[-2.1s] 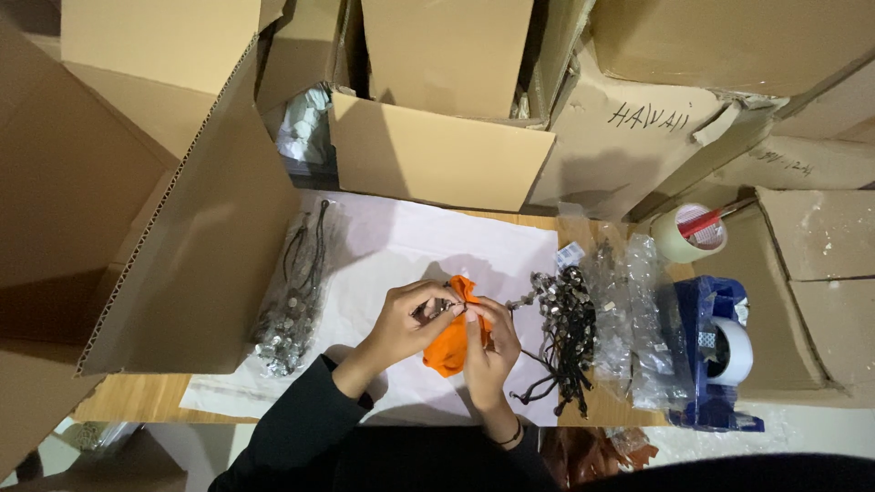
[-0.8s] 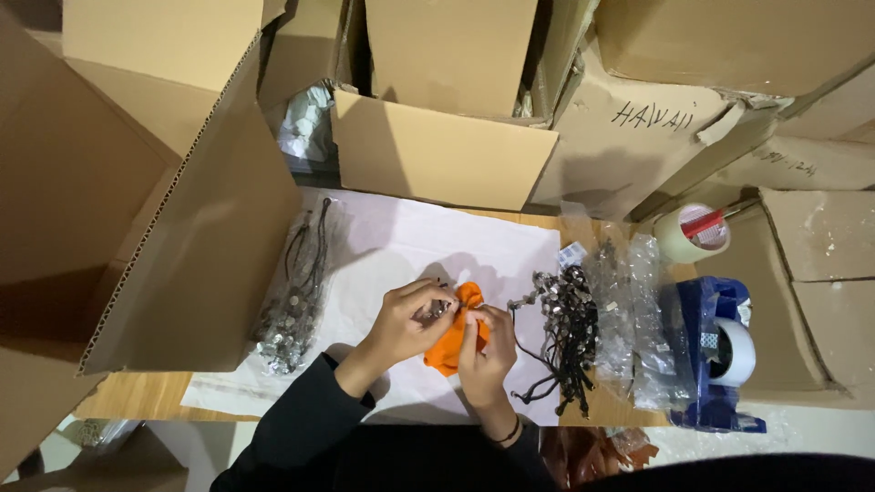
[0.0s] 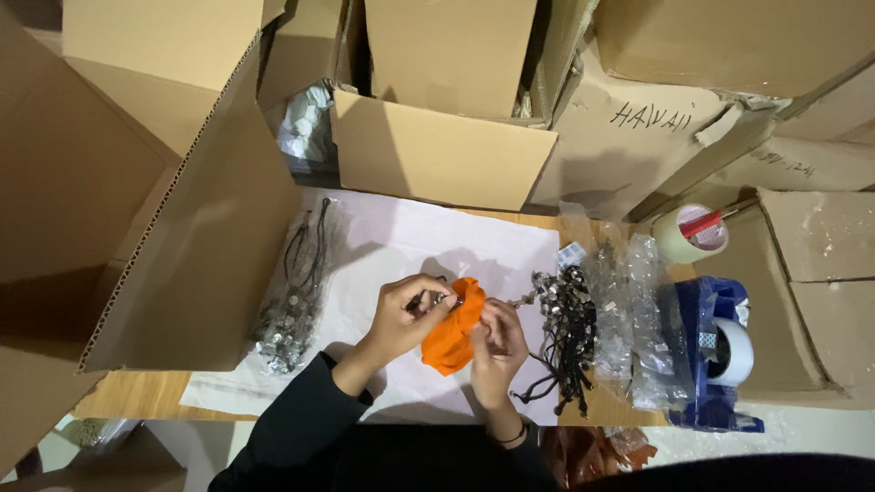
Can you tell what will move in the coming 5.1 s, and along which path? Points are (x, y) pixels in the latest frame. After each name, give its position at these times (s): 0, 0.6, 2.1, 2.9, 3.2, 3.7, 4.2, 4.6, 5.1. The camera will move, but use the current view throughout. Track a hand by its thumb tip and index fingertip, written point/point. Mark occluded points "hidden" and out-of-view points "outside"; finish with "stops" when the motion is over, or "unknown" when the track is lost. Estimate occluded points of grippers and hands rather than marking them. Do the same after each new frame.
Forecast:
right hand: (477, 323)/(482, 310) (485, 321)/(471, 322) (486, 307)/(492, 311) (439, 329)/(462, 296) (486, 308)/(492, 305) (469, 321)/(481, 306) (475, 317)/(480, 311) (480, 318)/(484, 315) (475, 319)/(483, 322)

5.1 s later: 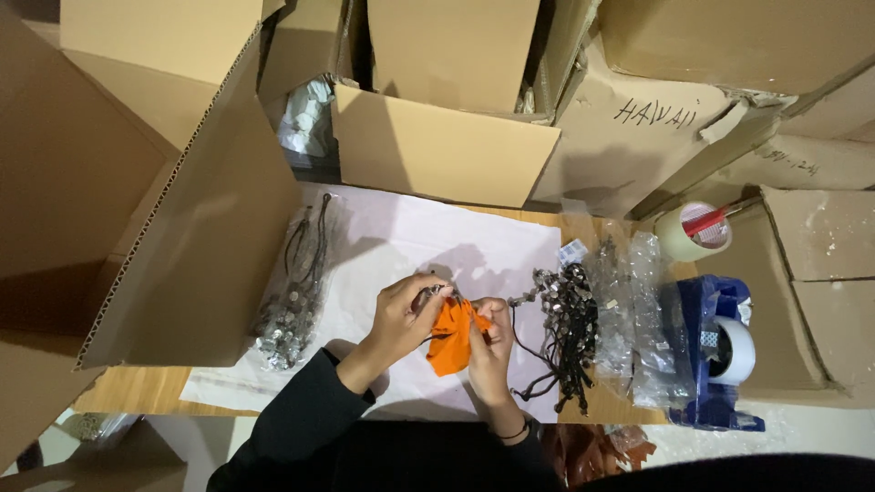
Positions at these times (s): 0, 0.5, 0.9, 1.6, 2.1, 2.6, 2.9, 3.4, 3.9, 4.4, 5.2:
orange cloth: (454, 335) (452, 335) (452, 336) (456, 337) (458, 337) (461, 339) (465, 338) (466, 337) (503, 315) (477, 315) (462, 320)
black cord necklace with metal beads: (436, 294) (423, 280) (408, 266) (395, 255) (393, 255) (385, 253) (370, 245) (377, 247) (390, 257) (425, 287) (442, 302)
left hand: (449, 288)/(448, 286) (430, 274)/(429, 272) (412, 263)/(409, 261) (390, 253)/(387, 251) (386, 254)/(385, 253) (379, 250)/(377, 248) (365, 243)/(362, 240) (374, 244)/(370, 240) (393, 253)/(390, 251) (442, 286)/(442, 280) (460, 307)/(465, 303)
right hand: (475, 316)/(484, 319) (476, 316)/(485, 324) (471, 318)/(481, 325) (477, 312)/(485, 318) (480, 310)/(489, 318) (486, 304)/(489, 311) (490, 297)/(492, 305) (493, 301)/(495, 306) (533, 321)/(542, 316) (487, 331)/(485, 321) (462, 309)/(473, 305)

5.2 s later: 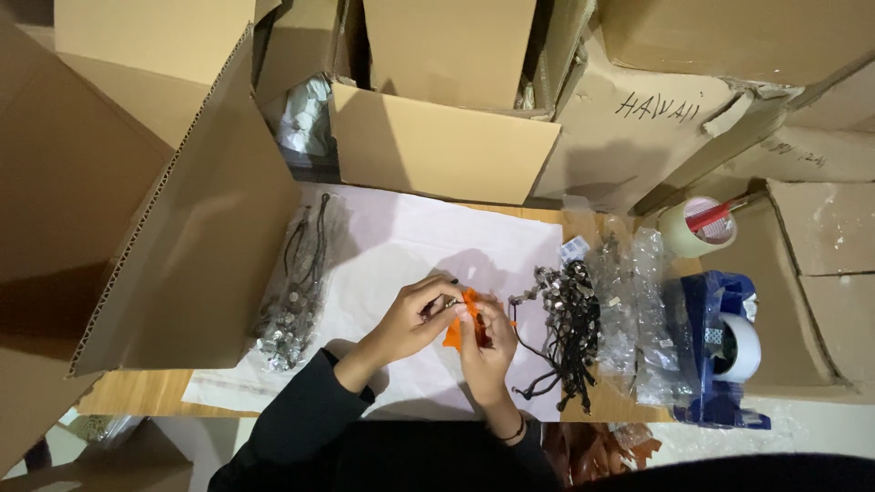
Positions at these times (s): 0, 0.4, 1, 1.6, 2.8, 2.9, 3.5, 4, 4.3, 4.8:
orange cloth: (462, 320) (462, 339) (455, 328) (452, 330) (455, 333) (457, 333) (464, 323) (447, 333) (449, 335) (456, 339)
left hand: (460, 306)/(465, 303) (455, 298)/(459, 300) (457, 299)/(453, 317) (454, 289)/(442, 322) (454, 290)/(460, 288) (455, 289)/(462, 287) (451, 286)/(458, 285) (445, 284)/(449, 281) (449, 288)/(453, 283) (459, 318)/(468, 289)
right hand: (462, 309)/(473, 304) (493, 324)/(492, 329) (456, 316)/(469, 301) (466, 315)/(463, 311) (482, 311)/(481, 306) (488, 309)/(488, 302) (498, 310)/(494, 296) (449, 314)/(448, 308) (452, 315)/(455, 308) (474, 312)/(482, 311)

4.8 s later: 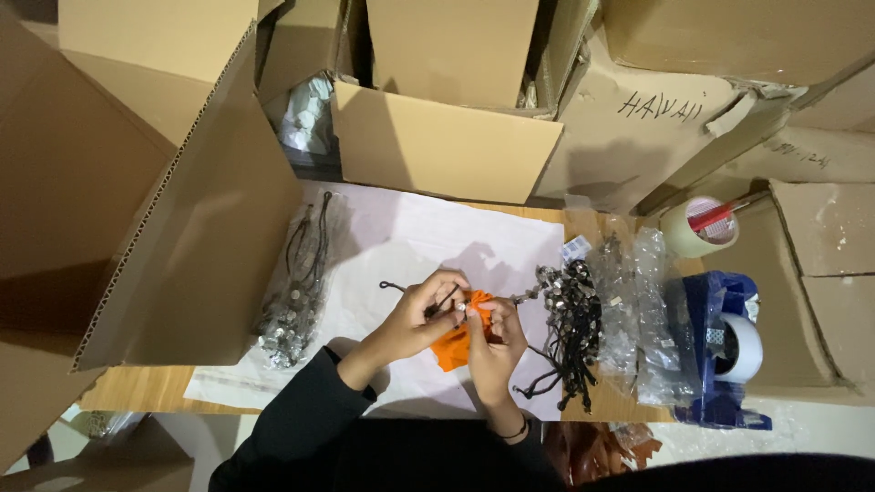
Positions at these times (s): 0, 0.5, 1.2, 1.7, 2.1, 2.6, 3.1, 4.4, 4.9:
left hand: (460, 316)/(469, 287) (454, 306)/(464, 284) (464, 322)/(465, 286) (461, 313)/(462, 286) (460, 308)/(457, 280) stops
right hand: (475, 311)/(483, 309) (484, 320)/(481, 312) (474, 312)/(480, 310) (478, 315)/(486, 314) (506, 324)/(511, 320) (469, 309)/(476, 294) (473, 306)/(475, 300) (478, 312)/(495, 292) (467, 312)/(481, 298)

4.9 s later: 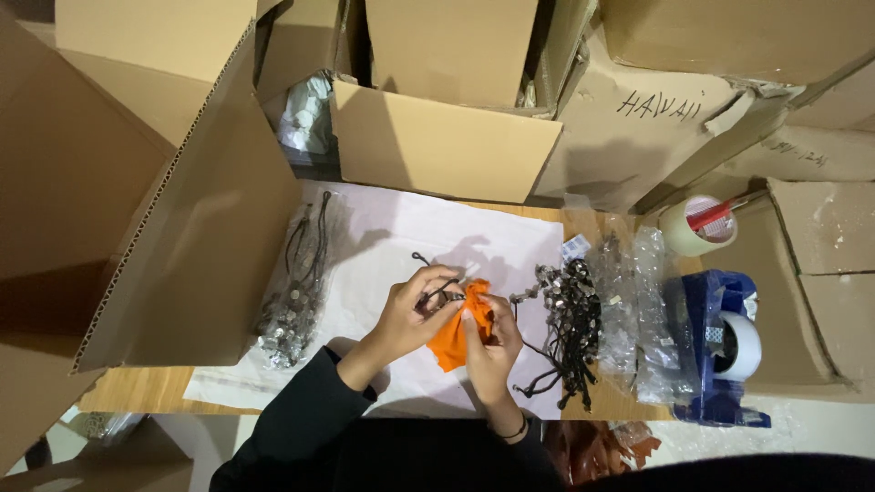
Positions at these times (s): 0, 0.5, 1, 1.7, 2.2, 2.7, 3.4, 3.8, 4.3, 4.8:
orange cloth: (458, 329) (459, 329) (457, 331) (457, 330) (458, 331) (456, 331) (455, 325) (454, 328) (454, 334) (477, 320)
left hand: (461, 302)/(456, 274) (461, 303)/(458, 276) (460, 302)/(456, 276) (456, 296)/(453, 274) (461, 293)/(455, 273) (456, 285)/(452, 277) (459, 294)/(455, 282) (462, 294)/(458, 282) (465, 297)/(465, 284) (450, 288)/(446, 279)
right hand: (467, 311)/(481, 297) (467, 312)/(483, 309) (465, 314)/(479, 317) (465, 314)/(470, 307) (478, 309)/(483, 310) (475, 313)/(483, 314) (456, 316)/(472, 303) (466, 313)/(468, 306) (461, 311)/(461, 313) (510, 319)/(503, 304)

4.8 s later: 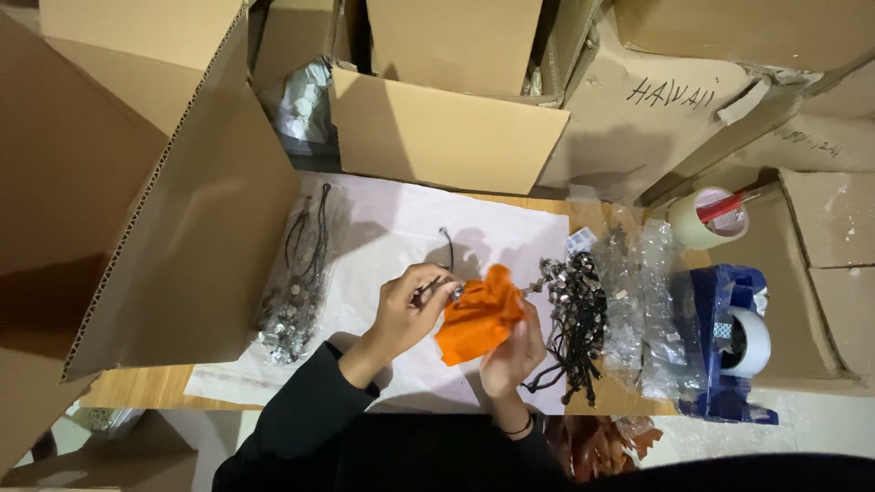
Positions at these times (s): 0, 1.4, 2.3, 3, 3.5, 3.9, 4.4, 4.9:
orange cloth: (480, 317) (458, 321) (471, 324) (464, 331) (457, 330) (462, 330) (460, 326) (452, 330)
black cord necklace with metal beads: (437, 287) (440, 297) (446, 297) (445, 303) (441, 295) (441, 298) (440, 294) (435, 289)
left hand: (453, 285)/(448, 275) (455, 314)/(464, 292) (463, 306)/(467, 293) (467, 320)/(467, 295) (452, 306)/(462, 282) (451, 311)/(465, 291) (449, 298)/(460, 287) (443, 288)/(448, 284)
right hand: (514, 316)/(506, 300) (469, 307)/(464, 295) (497, 306)/(503, 297) (491, 314)/(487, 322) (469, 303)/(467, 297) (473, 312)/(479, 306) (482, 311)/(488, 311) (457, 307)/(457, 305)

